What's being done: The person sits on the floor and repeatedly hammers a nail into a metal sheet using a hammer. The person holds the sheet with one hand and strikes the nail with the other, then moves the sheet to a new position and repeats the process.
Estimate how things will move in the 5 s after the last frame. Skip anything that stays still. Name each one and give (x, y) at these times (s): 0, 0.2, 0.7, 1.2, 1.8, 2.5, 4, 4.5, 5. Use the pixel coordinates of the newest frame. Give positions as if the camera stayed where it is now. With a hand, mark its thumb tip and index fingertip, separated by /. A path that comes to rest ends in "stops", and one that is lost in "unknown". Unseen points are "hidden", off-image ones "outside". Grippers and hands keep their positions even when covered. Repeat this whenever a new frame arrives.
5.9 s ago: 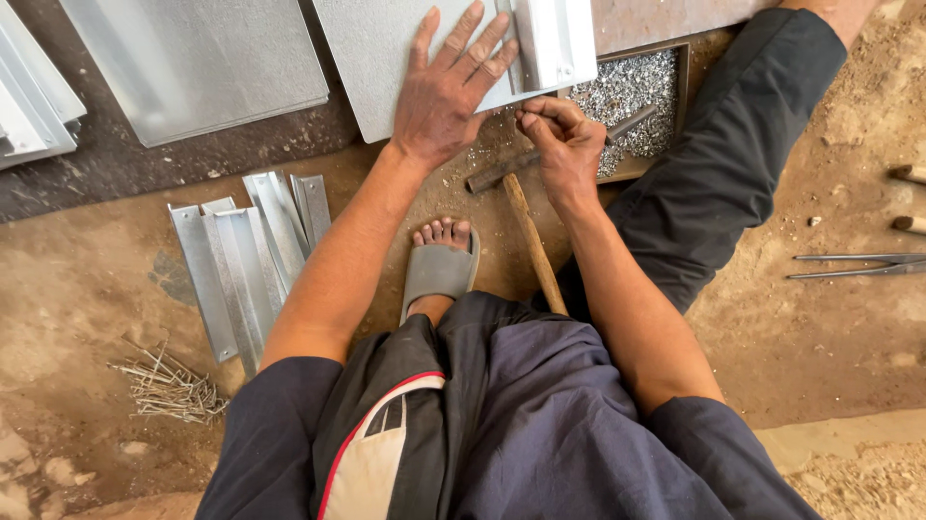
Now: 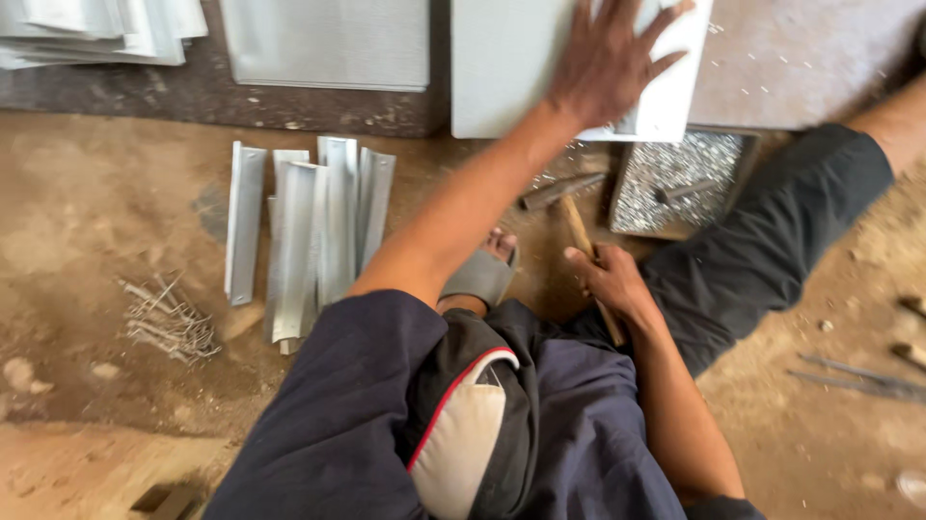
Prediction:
square metal sheet with attached rail: (564, 51) (589, 25) (589, 25) (589, 25) (589, 25) (676, 20) outside (657, 38) (656, 65)
folded metal channel strip: (356, 224) (356, 224) (371, 203) (392, 170) outside (607, 24) outside (608, 34) (603, 61)
left hand: (669, 66)/(678, 15) (600, 106)/(598, 63) (392, 199)/(376, 187) (353, 120)/(357, 111) (490, 1)/outside (593, 16)/outside (614, 34)/outside (612, 47)/outside (603, 46)/(605, 4)
right hand: (569, 248)/(581, 257) (587, 227)/(601, 210) (597, 223)/(602, 218) (599, 230)/(597, 231) (599, 195)/(601, 191) (609, 128)/(620, 87) (605, 114)/(616, 74) (610, 129)/(619, 91) (607, 128)/(619, 92)

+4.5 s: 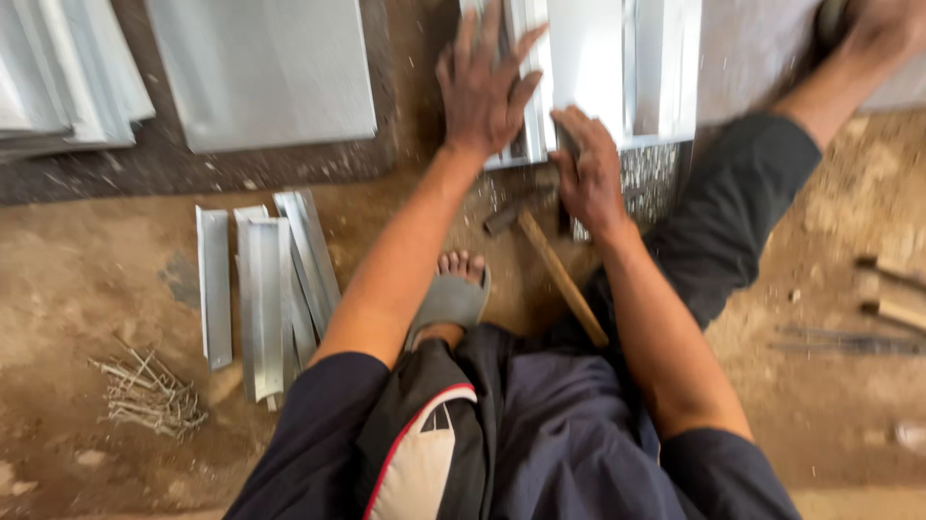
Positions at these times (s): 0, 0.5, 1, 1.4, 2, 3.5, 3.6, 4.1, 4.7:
square metal sheet with attached rail: (582, 61) (586, 85) (575, 5) (583, 31) (585, 109) (592, 98) (597, 99) (598, 101) (587, 102)
folded metal channel strip: (530, 65) (531, 89) (518, 3) (524, 30) (534, 102) (545, 92) (549, 93) (551, 94) (542, 94)
left hand: (539, 75)/(536, 31) (531, 75)/(526, 36) (533, 62)/(538, 9) (550, 144)/(540, 86) (527, 142)/(539, 137) (560, 152)/(554, 129) (562, 151)/(556, 127) (563, 152)/(556, 128) (557, 151)/(550, 133)
right hand: (553, 151)/(553, 115) (550, 150)/(553, 116) (548, 135)/(543, 109) (554, 147)/(549, 152) (592, 218)/(594, 200) (564, 156)/(561, 153) (566, 148)/(561, 148) (584, 149)/(581, 145) (584, 159)/(579, 164)

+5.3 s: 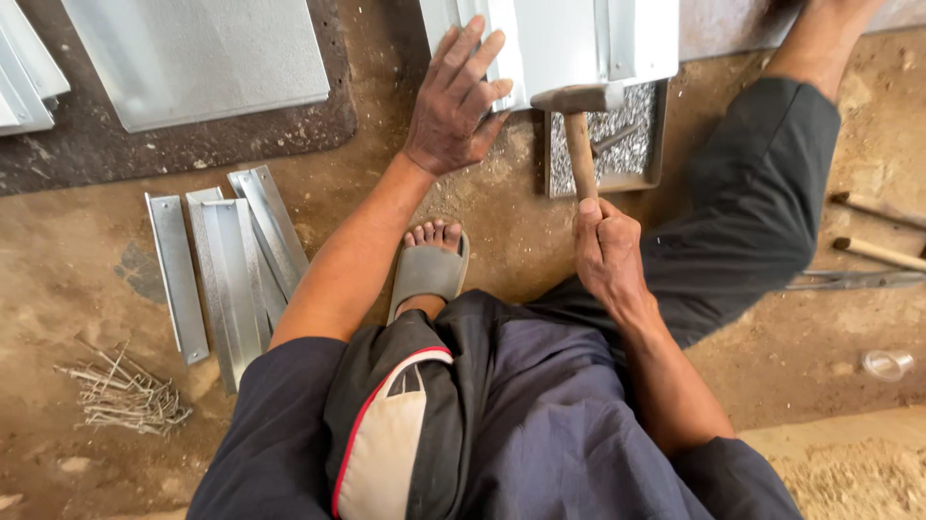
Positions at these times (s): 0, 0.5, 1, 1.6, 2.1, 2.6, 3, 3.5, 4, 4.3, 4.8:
square metal sheet with attached rail: (556, 32) (554, 38) (556, 44) (555, 42) (549, 32) (550, 47) (552, 40) (555, 46) (556, 24) outside (551, 5)
wooden-handled hammer: (582, 162) (562, 153) (599, 173) (593, 162) (572, 152) (743, 163) (601, 156) (598, 177) (533, 231) (532, 221) (532, 221)
folded metal channel strip: (495, 35) (491, 40) (496, 48) (494, 46) (488, 38) (492, 52) (493, 49) (498, 52) (497, 32) outside (492, 16)
left hand: (506, 105)/(503, 88) (505, 108)/(503, 91) (502, 117)/(506, 92) (498, 111)/(502, 95) (499, 116)/(502, 93) (500, 118)/(504, 100) (502, 118)/(505, 94) (509, 105)/(497, 79) (509, 28)/outside (504, 6)/outside (501, 9)/outside
right hand: (585, 205)/(580, 237) (570, 195)/(571, 218) (580, 199)/(579, 212) (595, 191)/(569, 230) (577, 197)/(578, 212) (645, 220)/(627, 235) (585, 200)/(581, 212) (574, 192)/(572, 209) (529, 245)/(550, 260) (572, 163)/(574, 157) (565, 152)/(571, 163)

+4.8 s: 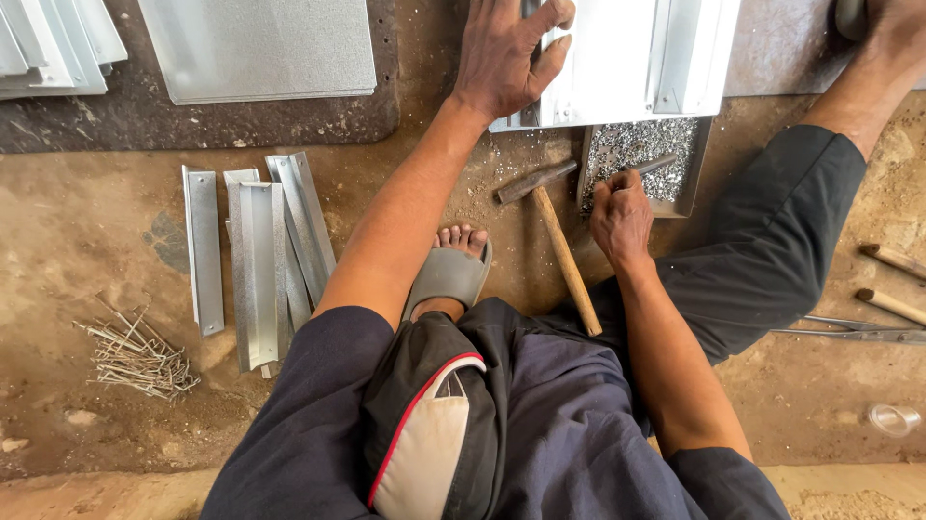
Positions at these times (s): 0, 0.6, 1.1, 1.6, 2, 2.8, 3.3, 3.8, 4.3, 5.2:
square metal sheet with attached rail: (613, 43) (609, 68) (627, 77) (610, 88) (618, 88) (631, 64) (615, 50) (614, 59) (613, 48) (609, 59)
wooden-handled hammer: (560, 246) (560, 246) (560, 246) (560, 246) (560, 246) (584, 226) (567, 183) (587, 209) (570, 181) (585, 206)
folded metal channel strip: (553, 46) (551, 65) (570, 72) (565, 81) (571, 78) (567, 64) (556, 53) (554, 64) (555, 51) (555, 66)
left hand: (562, 40)/(557, 24) (526, 44)/(499, 8) (540, 41)/(518, 16) (549, 34)/(524, 49) (552, 38)/(532, 17) (537, 38)/(504, 10) (526, 37)/(500, 15) (524, 36)/(498, 23) (524, 45)/(498, 31) (524, 38)/(505, 33)
right hand: (601, 181)/(605, 193) (585, 192)/(587, 186) (544, 158)/(548, 148) (544, 133)/(542, 128) (547, 145)/(548, 135) (590, 249)/(584, 270) (568, 212)/(572, 237) (561, 222)/(565, 236) (567, 215)/(572, 242) (565, 228)/(564, 230)

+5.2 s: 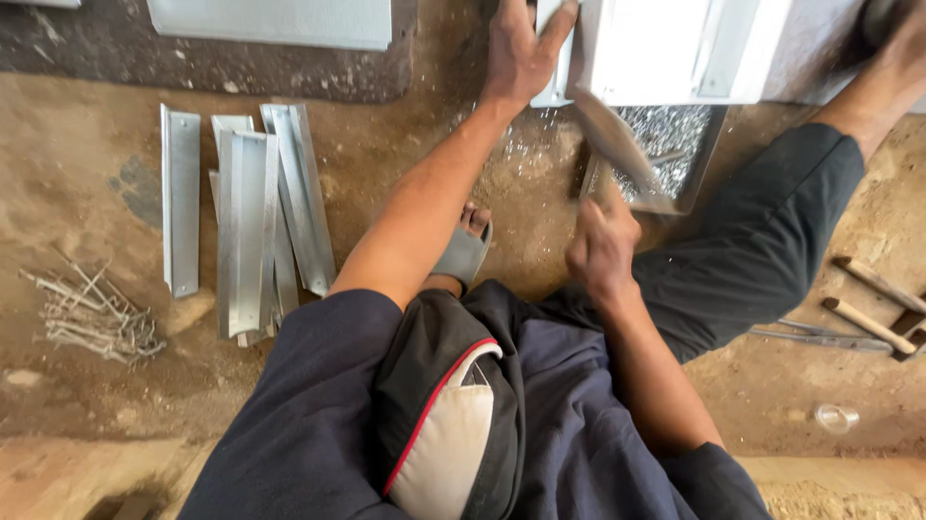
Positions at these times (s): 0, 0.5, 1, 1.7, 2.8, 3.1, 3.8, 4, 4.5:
square metal sheet with attached rail: (658, 36) (663, 27) (659, 37) hidden outside outside (707, 2) (684, 5) (689, 17)
wooden-handled hammer: (608, 191) (617, 171) (591, 222) (569, 233) (569, 233) (569, 233) (562, 217) (587, 257) (644, 85)
folded metal channel strip: (599, 38) (602, 27) (597, 36) hidden outside outside outside outside (629, 1)
right hand: (596, 209)/(590, 212) (611, 212)/(600, 220) (588, 242)/(582, 279) (619, 160)/(619, 152) (610, 168)/(606, 163) (616, 127)/(615, 126) (570, 229)/(588, 217) (607, 281)/(613, 277) (685, 135)/(674, 168)

